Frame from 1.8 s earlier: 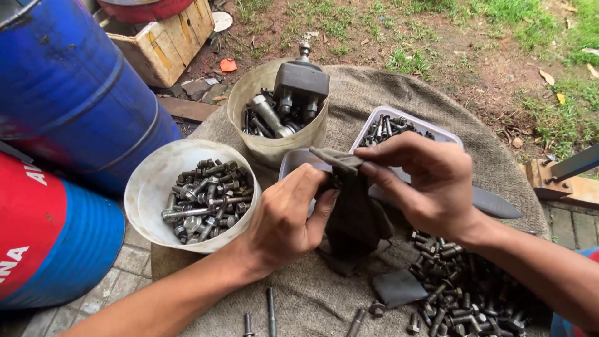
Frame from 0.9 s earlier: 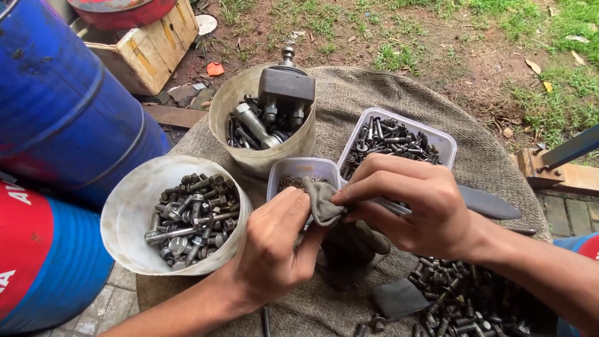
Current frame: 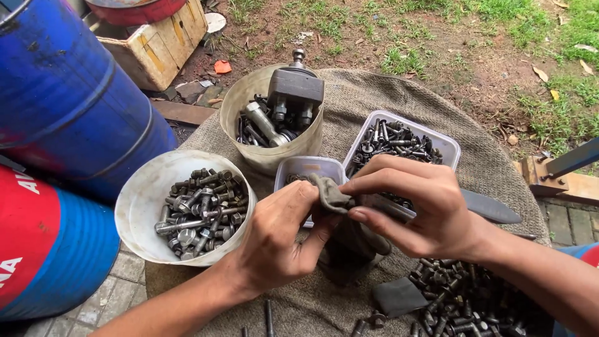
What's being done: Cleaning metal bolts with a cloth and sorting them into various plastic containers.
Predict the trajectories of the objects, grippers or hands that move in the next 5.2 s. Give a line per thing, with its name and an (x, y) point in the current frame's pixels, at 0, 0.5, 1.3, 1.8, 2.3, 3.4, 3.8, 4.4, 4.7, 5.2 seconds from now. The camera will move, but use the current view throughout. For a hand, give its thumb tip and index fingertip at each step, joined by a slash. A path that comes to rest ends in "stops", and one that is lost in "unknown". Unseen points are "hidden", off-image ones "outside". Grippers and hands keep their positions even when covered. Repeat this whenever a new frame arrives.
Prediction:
left hand: (336, 214)/(334, 205) (330, 214)/(331, 210) (330, 210)/(337, 200) (328, 216)/(348, 217) (331, 212)/(345, 203) (314, 207)/(333, 208) (309, 213)/(335, 199) (324, 209)/(336, 214) (326, 208)/(337, 210) (313, 219)/(339, 216)
right hand: (353, 214)/(344, 190) (355, 226)/(341, 196) (349, 214)/(346, 198) (354, 221)/(341, 208) (352, 220)/(349, 199) (359, 212)/(356, 200) (348, 215)/(335, 205) (347, 227)/(351, 198) (351, 212)/(348, 202) (359, 228)/(341, 212)

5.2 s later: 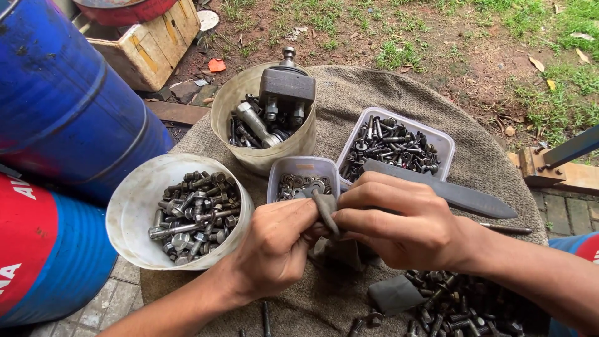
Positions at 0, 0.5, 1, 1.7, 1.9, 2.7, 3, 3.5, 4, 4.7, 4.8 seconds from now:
grey-green cloth: (335, 242) (333, 247) (344, 243) (333, 258) (321, 268) (328, 245) (349, 231) (345, 230) (346, 233) (351, 226) (351, 228)
slim threaded stud: (266, 319) (266, 319) (266, 319) (268, 331) (273, 298) (310, 229) (326, 198) hidden hidden hidden hidden
left hand: (306, 223)/(331, 220) (326, 234)/(322, 254) (237, 199)/(224, 185) (246, 317)/(262, 310) (266, 304)/(259, 300) (311, 250)/(293, 251) (329, 208)/(325, 200) (325, 193)/(329, 189) (333, 201)/(344, 201) (335, 199)/(336, 199) (336, 202)/(329, 213)
right hand: (350, 233)/(333, 217) (339, 250)/(350, 249) (346, 203)/(350, 194) (342, 235)/(341, 218) (331, 256)/(329, 241) (336, 240)/(330, 222) (362, 193)/(357, 184) (351, 195)/(345, 178) (365, 210)/(353, 190) (362, 191)/(361, 176) (359, 198)/(359, 180)

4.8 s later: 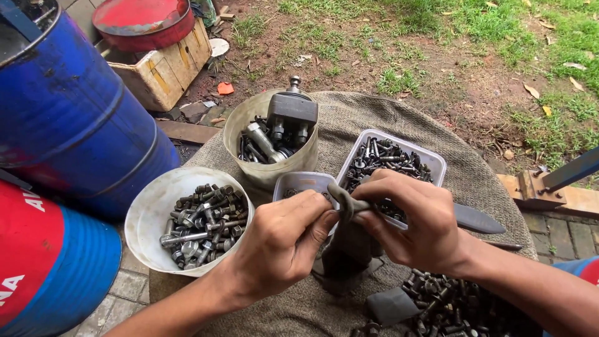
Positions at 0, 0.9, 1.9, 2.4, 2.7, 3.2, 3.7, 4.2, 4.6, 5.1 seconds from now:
grey-green cloth: (348, 239) (354, 228) (347, 235) (343, 246) (345, 247) (358, 242) (355, 225) (370, 223) (354, 223) (350, 227)
slim threaded stud: hidden (305, 188) (319, 201) hidden hidden hidden (178, 202) stops
thick dark threaded stud: outside outside outside outside outside outside outside (339, 225) (336, 213) (319, 215)
left hand: (335, 215)/(329, 226) (312, 193)/(314, 187) (330, 206)/(326, 197) (333, 213)/(339, 218) (333, 220)/(332, 208) (230, 239)/(204, 203) outside/(328, 334) (333, 236)/(322, 229) (330, 215)/(321, 212) (329, 212)/(322, 208)
right hand: (355, 213)/(356, 197) (368, 190)/(365, 178) (373, 184)/(344, 188) (352, 217)/(345, 202) (357, 221)/(355, 208) (366, 184)/(367, 187) (350, 179)/(355, 167) (370, 164)/(393, 175) (371, 176)/(359, 181) (352, 198)/(350, 194)

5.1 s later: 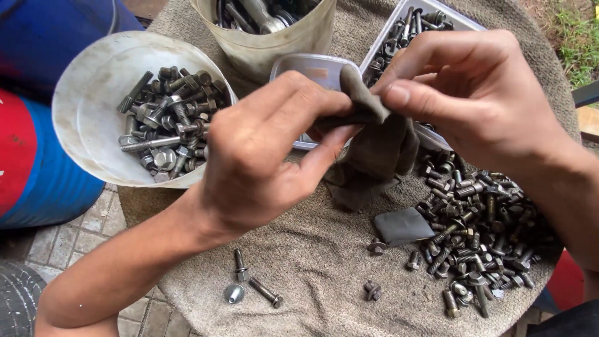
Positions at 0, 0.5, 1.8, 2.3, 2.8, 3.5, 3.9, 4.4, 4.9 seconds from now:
grey-green cloth: (376, 140) (366, 164) (372, 159) (387, 132) (378, 163) (379, 171) (379, 160) (399, 145) (399, 135)
thick dark threaded stud: (337, 120) hidden (344, 97) (349, 113) (325, 104) (342, 104) (351, 103) (366, 96) (365, 111)
left hand: (355, 116)/(348, 110) (347, 111)/(349, 144) (351, 123)/(346, 113) (360, 127)/(353, 106) (340, 118)/(330, 98) (345, 106)/(328, 149) (340, 116)/(346, 120) (328, 117)/(315, 159) (334, 123)/(313, 142)
right hand: (387, 97)/(383, 92) (373, 140)/(368, 108) (369, 133)/(378, 97) (416, 79)/(417, 53) (380, 131)/(364, 101) (389, 132)/(366, 113) (379, 115)/(382, 80) (454, 65)/(453, 61) (433, 69)/(439, 49)

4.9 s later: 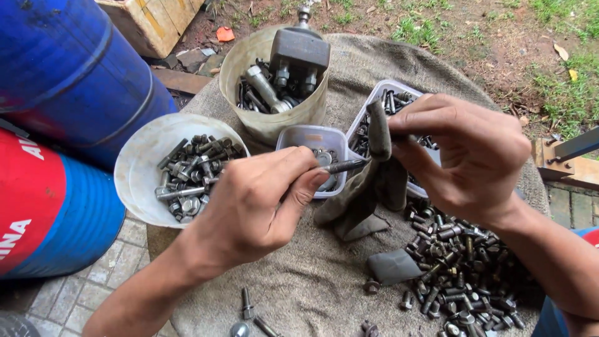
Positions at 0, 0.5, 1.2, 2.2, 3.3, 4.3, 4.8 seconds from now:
grey-green cloth: (373, 183) (377, 181) (387, 184) (343, 211) (353, 206) (361, 199) (361, 202)
thick dark threaded stud: (341, 167) hidden hidden (203, 170) stops
hex-head flange bolt: (266, 328) (266, 328) (320, 212) hidden hidden (344, 173) hidden
left hand: (322, 174)/(309, 188) (243, 292)/(242, 271) (305, 204)/(305, 209) (319, 186)/(338, 184) (337, 186)/(348, 177) (331, 178)/(342, 172) (348, 186)/(354, 203)
right hand: (390, 138)/(392, 126) (399, 143)/(399, 123) (417, 157)/(416, 138) (351, 196)/(349, 179) (364, 178)/(372, 160) (382, 164)/(375, 158) (364, 190)/(368, 171)

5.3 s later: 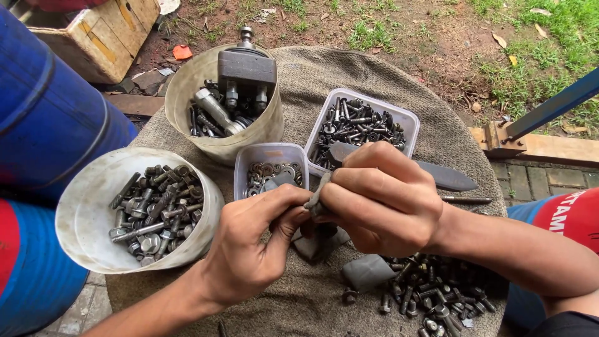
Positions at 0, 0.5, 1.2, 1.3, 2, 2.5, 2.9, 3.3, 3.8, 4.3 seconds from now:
left hand: (306, 211)/(319, 206) (313, 239)/(313, 266) (294, 195)/(299, 188) (292, 194)/(297, 185) (292, 195)/(299, 192) (294, 204)/(301, 192) (291, 203)/(302, 193) (305, 218)/(306, 243) (286, 193)/(299, 180) (299, 206)/(307, 204)
right hand: (334, 213)/(326, 190) (330, 235)/(328, 235) (318, 176)/(321, 164) (317, 179)/(318, 164) (315, 187)/(304, 172) (323, 196)/(311, 187) (325, 199)/(309, 185) (328, 218)/(320, 208) (329, 168)/(334, 155) (324, 204)/(308, 189)

